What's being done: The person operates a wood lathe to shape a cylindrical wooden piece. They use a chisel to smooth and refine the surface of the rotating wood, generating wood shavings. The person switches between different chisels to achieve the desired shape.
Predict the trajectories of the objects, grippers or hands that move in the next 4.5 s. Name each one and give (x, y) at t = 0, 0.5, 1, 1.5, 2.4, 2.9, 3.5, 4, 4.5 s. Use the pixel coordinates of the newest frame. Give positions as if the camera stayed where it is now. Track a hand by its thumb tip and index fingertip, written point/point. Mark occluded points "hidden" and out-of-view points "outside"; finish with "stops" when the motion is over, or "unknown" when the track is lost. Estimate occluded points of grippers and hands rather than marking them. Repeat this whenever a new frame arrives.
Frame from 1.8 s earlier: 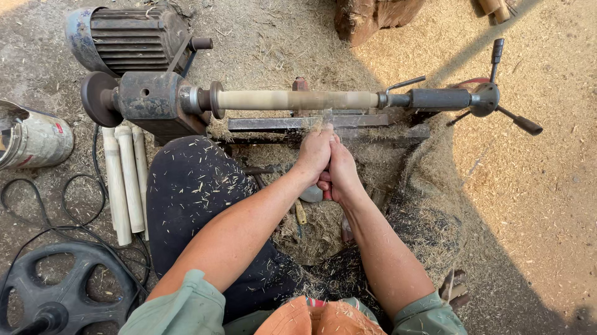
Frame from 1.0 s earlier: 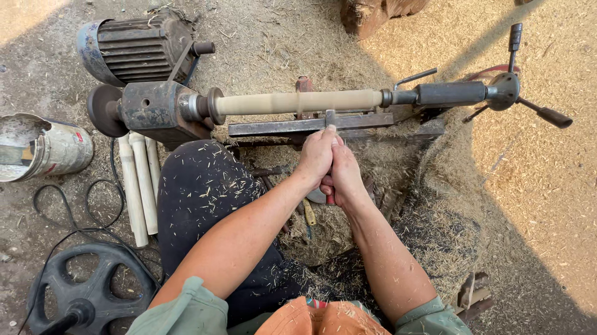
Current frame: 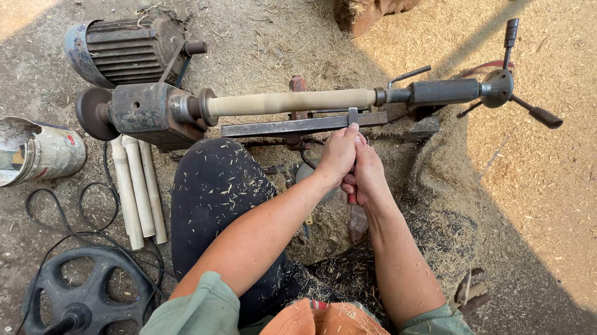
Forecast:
red-handled flat chisel: (353, 156) (350, 157) (336, 156) (341, 156) (361, 154) (357, 154) (334, 155) (318, 158) (301, 160)
left hand: (353, 124)/(362, 143) (346, 124)/(357, 143) (334, 125)/(345, 141) (341, 125)/(350, 143) (361, 122)/(370, 142) (357, 121)/(365, 140) (334, 122)/(344, 142) (317, 126)/(330, 144) (300, 129)/(313, 145)
right hand: (359, 141)/(345, 137) (354, 140)/(340, 141) (342, 140)/(328, 144) (347, 139)/(334, 144) (367, 137)/(352, 142) (362, 136)/(348, 138) (340, 139)/(326, 143) (321, 141)/(309, 147) (304, 144)/(288, 147)

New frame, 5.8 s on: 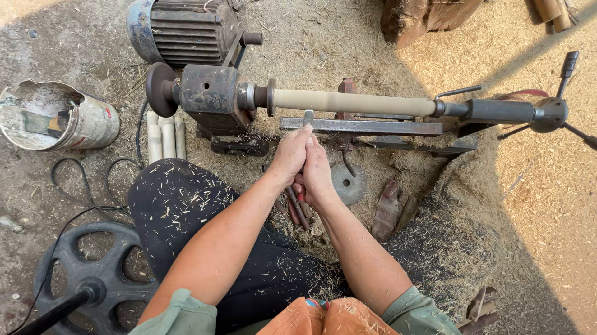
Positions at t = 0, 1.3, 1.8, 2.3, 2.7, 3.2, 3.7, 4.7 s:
red-handled flat chisel: (304, 156) (359, 156) (361, 197) (325, 174) stops
chisel with dark brown handle: hidden hidden hidden hidden (311, 185) (304, 176) (300, 159) (299, 151)
left hand: (307, 126)/(316, 145) (350, 126)/(358, 144) (341, 167)/(321, 176) (295, 152)/(279, 162) (297, 162)/(284, 170) (312, 143)/(319, 158) (309, 122)/(315, 135) (301, 120)/(311, 136)
right hand: (309, 140)/(295, 137) (355, 139)/(342, 137) (346, 189)/(350, 197) (321, 169)/(326, 162) (291, 176)/(298, 172) (302, 167)/(296, 166) (302, 145)/(301, 144) (301, 140)/(292, 147)

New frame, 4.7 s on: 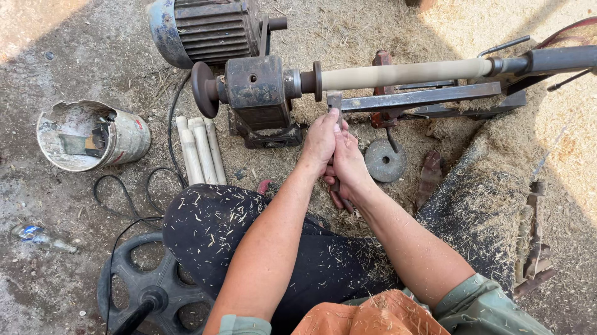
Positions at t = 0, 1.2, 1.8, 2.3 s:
chisel with dark brown handle: (335, 141) (330, 142) (348, 138) (349, 138)
left hand: (332, 109)/(344, 124) (326, 110)/(338, 124) (348, 108)/(359, 124) (349, 108)/(359, 124)
right hand: (337, 130)/(328, 139) (334, 127)/(323, 141) (357, 126)/(346, 132) (361, 124)/(350, 134)

